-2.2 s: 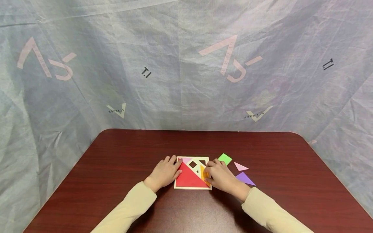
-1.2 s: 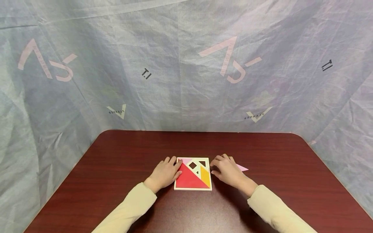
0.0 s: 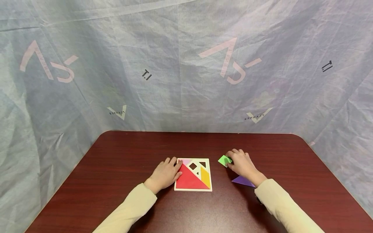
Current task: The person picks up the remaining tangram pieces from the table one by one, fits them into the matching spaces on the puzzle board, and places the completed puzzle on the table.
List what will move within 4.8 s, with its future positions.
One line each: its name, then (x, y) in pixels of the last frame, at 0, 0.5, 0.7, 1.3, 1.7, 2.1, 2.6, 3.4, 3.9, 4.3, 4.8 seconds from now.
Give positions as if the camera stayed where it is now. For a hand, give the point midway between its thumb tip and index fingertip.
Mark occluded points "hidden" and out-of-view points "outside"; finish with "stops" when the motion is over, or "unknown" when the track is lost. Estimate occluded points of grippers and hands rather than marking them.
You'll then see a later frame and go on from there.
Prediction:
green square tangram piece: (225, 161) (225, 160) (225, 160) (225, 161) (224, 160) (224, 161) (224, 161) (222, 161) (217, 161) (211, 163) (203, 165)
right hand: (227, 162) (226, 162) (226, 162) (226, 162) (226, 161) (226, 161) (226, 159) (224, 159) (218, 158) (212, 159) (204, 161)

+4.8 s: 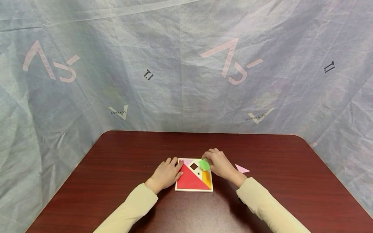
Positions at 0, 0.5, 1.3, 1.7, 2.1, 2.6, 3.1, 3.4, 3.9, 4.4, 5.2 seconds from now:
green square tangram piece: (205, 165) (199, 166) (195, 165) (194, 165) stops
right hand: (205, 161) (200, 160) (196, 161) (195, 160) stops

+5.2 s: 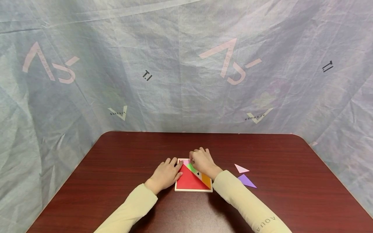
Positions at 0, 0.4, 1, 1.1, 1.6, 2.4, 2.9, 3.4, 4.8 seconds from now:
right hand: (192, 162) (192, 165) (193, 167) (193, 167) (197, 163) (212, 163) (223, 164) (234, 165) (241, 170)

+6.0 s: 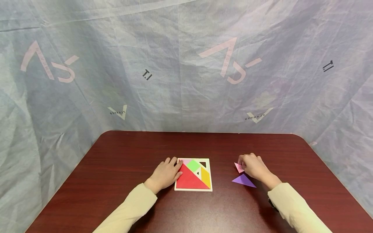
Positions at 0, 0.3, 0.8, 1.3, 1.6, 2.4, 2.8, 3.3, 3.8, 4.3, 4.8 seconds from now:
small pink triangle tangram piece: (240, 168) (240, 168) (238, 168) (235, 167) (229, 167) (217, 166) (213, 168) (208, 169) (205, 170) (202, 171) (201, 172)
right hand: (243, 167) (243, 166) (242, 166) (237, 164) (232, 164) (219, 164) (214, 165) (209, 166) (205, 166) (202, 167) (201, 168)

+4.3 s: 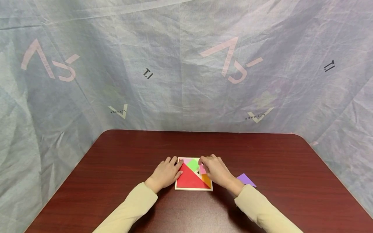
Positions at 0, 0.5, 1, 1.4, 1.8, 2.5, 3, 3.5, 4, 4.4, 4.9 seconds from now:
right hand: (202, 166) (201, 167) (202, 169) (201, 168) (199, 169) (200, 171) (200, 173) (201, 174) (201, 175) (201, 176) (205, 173)

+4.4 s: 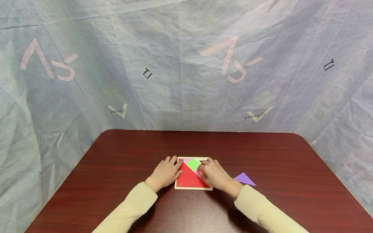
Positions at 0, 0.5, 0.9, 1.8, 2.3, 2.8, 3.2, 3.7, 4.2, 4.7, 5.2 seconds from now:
right hand: (201, 175) (205, 172) (213, 171) (235, 174) (239, 178) (241, 179) (242, 179) (242, 179) (241, 177) stops

